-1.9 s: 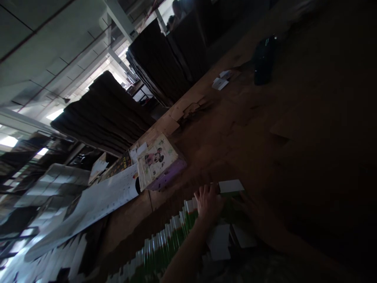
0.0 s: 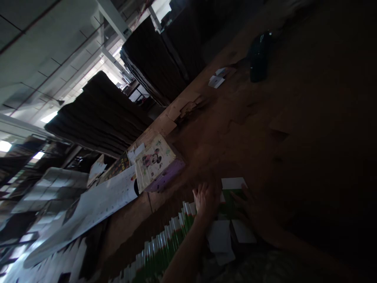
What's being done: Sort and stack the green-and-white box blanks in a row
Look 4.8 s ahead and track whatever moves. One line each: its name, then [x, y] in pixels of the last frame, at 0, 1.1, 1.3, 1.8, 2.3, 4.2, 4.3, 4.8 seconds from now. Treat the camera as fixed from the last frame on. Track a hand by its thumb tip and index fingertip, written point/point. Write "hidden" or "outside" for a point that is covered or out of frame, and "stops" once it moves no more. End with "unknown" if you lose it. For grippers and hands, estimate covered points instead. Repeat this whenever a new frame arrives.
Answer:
green-and-white box blank: [238, 208] [241, 210] [241, 210] [241, 210] [220, 218] hidden hidden hidden
green-and-white box blank: hidden hidden hidden hidden hidden [232, 191] [235, 198] [222, 213]
left hand: [218, 192]/[215, 190] [222, 192]/[224, 191] [213, 188]/[215, 196] [217, 193]/[221, 190] [214, 190]/[215, 187] [213, 180]/[209, 173] [220, 187]/[214, 176] [216, 182]/[214, 177]
right hand: [234, 209]/[229, 193] [228, 163]/[229, 156] [258, 178]/[250, 176] [290, 201]/[270, 184] [280, 193]/[274, 178] unknown

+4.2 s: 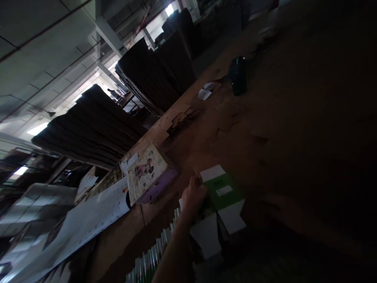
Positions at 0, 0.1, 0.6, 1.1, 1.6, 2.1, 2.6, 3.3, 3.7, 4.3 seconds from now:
green-and-white box blank: [223, 198] [226, 205] [213, 221] [218, 226] hidden hidden hidden hidden hidden hidden
green-and-white box blank: hidden hidden hidden hidden [233, 211] [227, 211] [220, 222] hidden hidden hidden
green-and-white box blank: hidden hidden hidden hidden hidden hidden [255, 198] [237, 211] [239, 209] [221, 221]
left hand: [204, 188]/[201, 181] [211, 195]/[206, 184] [207, 190]/[205, 185] [210, 195]/[212, 195] [221, 199]/[214, 187] [210, 184]/[206, 177] [214, 192]/[216, 193] [225, 199]/[220, 184] [223, 192]/[216, 177] [213, 190]/[215, 191]

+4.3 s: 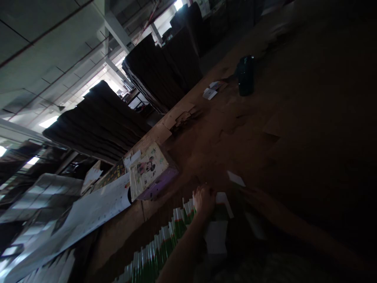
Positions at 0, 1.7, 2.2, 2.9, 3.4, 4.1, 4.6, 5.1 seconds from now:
green-and-white box blank: [246, 204] [220, 220] hidden hidden hidden hidden hidden hidden
green-and-white box blank: hidden [254, 203] [237, 210] [239, 203] [222, 216] hidden hidden hidden
green-and-white box blank: hidden hidden hidden hidden hidden [237, 209] [250, 191] [226, 213]
left hand: [212, 191]/[215, 192] [214, 190]/[215, 191] [216, 190]/[217, 192] [219, 181]/[214, 172] [219, 188]/[221, 187] [226, 194]/[222, 181] [219, 180]/[214, 169] [218, 187]/[220, 186]
right hand: [249, 197]/[242, 190] [256, 190]/[248, 186] [235, 218]/[231, 198] [248, 206]/[245, 206] unknown

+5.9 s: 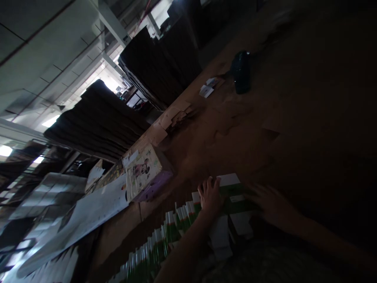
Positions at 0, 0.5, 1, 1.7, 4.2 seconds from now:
green-and-white box blank: [234, 204] [220, 209] [220, 216] hidden hidden
green-and-white box blank: hidden hidden [247, 201] [238, 204] hidden
left hand: [224, 195]/[219, 178] [209, 178]/[208, 175] [214, 186]/[216, 187] [227, 193]/[222, 178] [218, 182]/[220, 183]
right hand: [253, 208]/[243, 196] [223, 208]/[236, 223] [248, 192]/[240, 185] [264, 200]/[251, 187] unknown

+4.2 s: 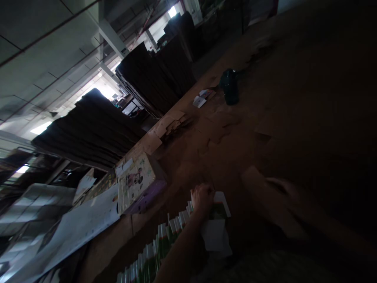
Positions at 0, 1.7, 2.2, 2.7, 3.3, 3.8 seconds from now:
green-and-white box blank: hidden hidden [236, 208] [236, 207] [224, 206] [210, 211]
left hand: [212, 191]/[214, 193] [216, 190]/[216, 188] [214, 191]/[216, 192] [223, 197]/[220, 181] [214, 183]/[213, 179] [209, 182]/[210, 183]

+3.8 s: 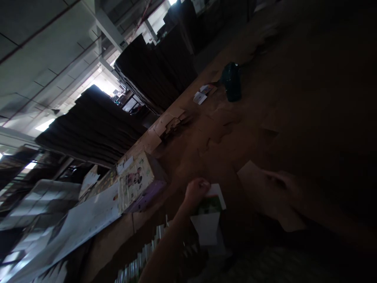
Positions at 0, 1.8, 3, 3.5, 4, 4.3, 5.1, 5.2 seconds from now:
green-and-white box blank: hidden [257, 195] [238, 205] [221, 200] [219, 211] hidden hidden hidden
green-and-white box blank: hidden hidden hidden hidden [256, 199] [236, 202] stops
left hand: [208, 183]/[209, 184] [212, 186]/[215, 188] [225, 197]/[220, 180] [210, 176]/[208, 170] [213, 184]/[215, 185] [213, 184]/[215, 186] [224, 191]/[222, 176] [223, 185]/[218, 170]

